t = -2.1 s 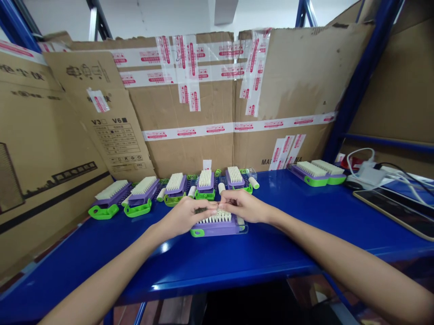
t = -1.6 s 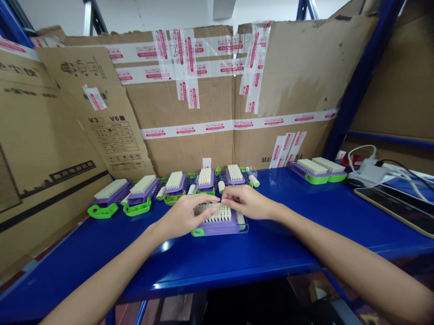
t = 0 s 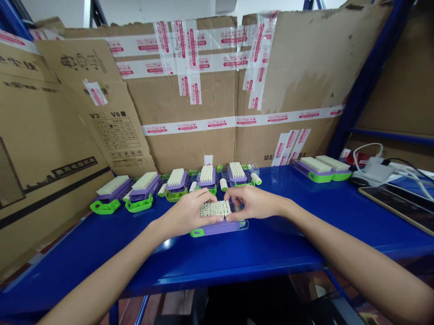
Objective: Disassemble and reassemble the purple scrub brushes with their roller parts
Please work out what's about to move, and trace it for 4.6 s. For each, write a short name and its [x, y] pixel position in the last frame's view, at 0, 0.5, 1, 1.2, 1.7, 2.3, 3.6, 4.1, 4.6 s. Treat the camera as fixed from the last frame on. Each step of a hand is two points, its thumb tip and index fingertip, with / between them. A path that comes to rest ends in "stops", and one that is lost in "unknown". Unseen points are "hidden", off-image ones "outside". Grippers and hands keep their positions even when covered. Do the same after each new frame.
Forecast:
purple scrub brush with white bristles: [216, 221] [216, 221] [218, 217] [217, 214] [213, 203] [212, 204] [211, 201] [212, 202] [213, 206]
clear plastic cap: [242, 224] [242, 224] [240, 214] [238, 210] [235, 190] [233, 194] [232, 193] [237, 178] [235, 187]
white roller with green ends: [241, 222] [241, 222] [239, 213] [237, 210] [234, 190] [231, 194] [230, 193] [230, 197] [231, 205]
left hand: [223, 219]/[216, 206] [223, 220]/[215, 207] [223, 236]/[221, 201] [221, 230]/[219, 200] [218, 205]/[216, 183] [224, 214]/[219, 189] [222, 211]/[215, 188] [220, 212]/[214, 190] [220, 219]/[217, 194]
right hand: [227, 222]/[229, 206] [227, 222]/[230, 207] [236, 239]/[231, 210] [233, 231]/[228, 206] [224, 197]/[226, 186] [222, 203]/[223, 192] [222, 202]/[221, 185] [230, 187]/[230, 176] [224, 193]/[230, 191]

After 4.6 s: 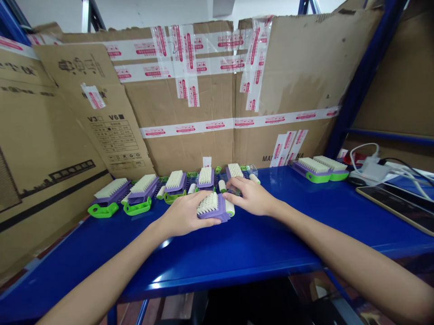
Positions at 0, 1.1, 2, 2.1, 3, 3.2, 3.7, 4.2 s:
purple scrub brush with white bristles: [212, 208] [208, 199] [201, 192] [201, 192] [200, 191] [200, 191] [202, 193] [205, 195]
clear plastic cap: [233, 189] [232, 185] [230, 202] [230, 202] [228, 203] [228, 205] [224, 203] [232, 201]
white roller with green ends: [229, 207] [226, 195] [217, 182] [217, 182] [216, 180] [216, 180] [218, 183] [221, 189]
left hand: [218, 221]/[215, 195] [217, 212]/[209, 189] [212, 200]/[203, 181] [212, 200]/[203, 181] [211, 197]/[201, 179] [211, 198]/[201, 179] [213, 201]/[203, 181] [214, 206]/[205, 182]
right hand: [222, 195]/[228, 192] [227, 185]/[226, 182] [224, 214]/[222, 195] [224, 214]/[222, 196] [225, 219]/[225, 195] [224, 220]/[228, 198] [229, 206]/[234, 206] [231, 186]/[231, 191]

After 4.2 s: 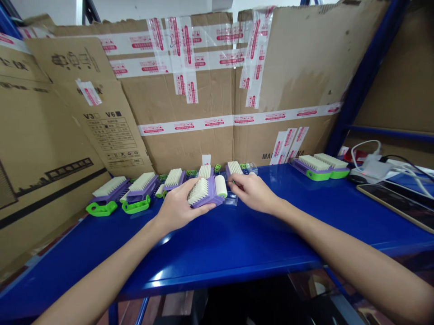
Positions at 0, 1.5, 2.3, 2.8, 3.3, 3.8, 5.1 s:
purple scrub brush with white bristles: [204, 193] [210, 201] [212, 219] [210, 223] [212, 223] [209, 216] [213, 208]
white roller with green ends: [220, 187] [226, 188] [220, 202] [217, 206] [216, 206] [223, 195] [227, 194]
left hand: [213, 204]/[204, 180] [219, 216]/[211, 186] [221, 222]/[217, 212] [222, 222]/[212, 217] [222, 221]/[197, 222] [224, 219]/[207, 204] [220, 215]/[223, 189]
right hand: [230, 184]/[230, 189] [222, 192]/[222, 187] [218, 214]/[212, 199] [215, 217]/[209, 205] [217, 218]/[209, 204] [218, 203]/[217, 193] [217, 197]/[224, 196]

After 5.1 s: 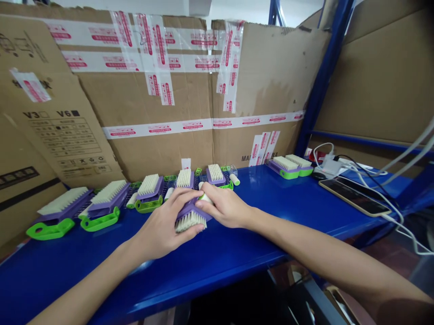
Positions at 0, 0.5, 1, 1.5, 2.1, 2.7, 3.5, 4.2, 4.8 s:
white roller with green ends: [205, 200] [210, 201] [211, 201] [212, 201] [211, 200] [211, 198] [210, 194] [215, 187] [215, 184]
right hand: [196, 203]/[203, 201] [198, 207]/[207, 204] [198, 208]/[206, 204] [200, 206]/[210, 205] [198, 203]/[207, 201] [200, 202]/[208, 201] [201, 197]/[209, 198] [209, 184]/[210, 187] [209, 185]/[210, 183]

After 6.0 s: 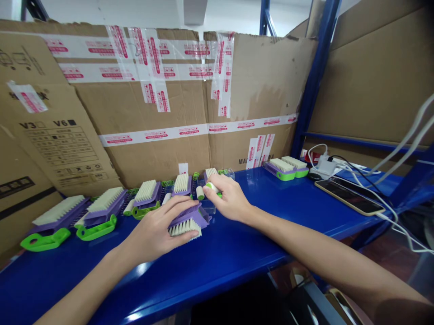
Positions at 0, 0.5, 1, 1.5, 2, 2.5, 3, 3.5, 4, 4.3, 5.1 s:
white roller with green ends: [213, 189] [211, 189] [218, 194] [225, 198] [226, 203] [229, 207] [230, 205] [231, 205] [227, 202] stops
left hand: [193, 228]/[198, 203] [192, 227]/[198, 204] [191, 225]/[197, 203] [189, 223]/[196, 202] [191, 225]/[197, 203] [191, 224]/[198, 203] [191, 226]/[198, 203] [190, 226]/[197, 204] [191, 226]/[197, 204] [191, 225]/[197, 204] [185, 212]/[188, 193]
right hand: [203, 186]/[212, 194] [201, 187]/[204, 191] [206, 188]/[206, 190] [222, 202]/[223, 199] [223, 211]/[225, 202] [221, 208]/[231, 206] [221, 204]/[229, 198] [221, 199]/[231, 199] [223, 204]/[231, 201] [222, 205]/[228, 201] [216, 189]/[222, 189]

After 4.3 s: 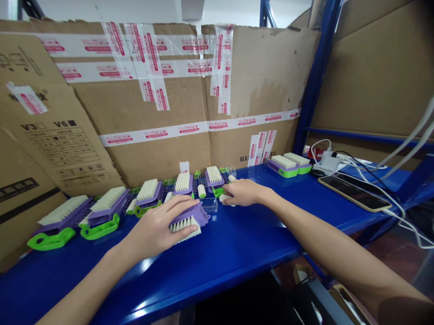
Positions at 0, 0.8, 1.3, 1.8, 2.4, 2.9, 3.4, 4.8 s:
purple scrub brush with white bristles: [186, 220] [184, 219] [181, 221] [182, 221] [181, 228] [182, 227] [180, 228] [180, 234]
left hand: [193, 224]/[199, 202] [187, 211]/[189, 192] [180, 201]/[186, 188] [180, 200]/[190, 190] [187, 218]/[193, 192] [191, 221]/[195, 192] [184, 206]/[194, 196] [187, 204]/[198, 201]
right hand: [224, 203]/[230, 199] [217, 187]/[223, 187] [199, 205]/[198, 200] [195, 218]/[192, 198] [193, 228]/[196, 209] [192, 228]/[200, 206] [194, 209]/[202, 205] [202, 205]/[209, 208]

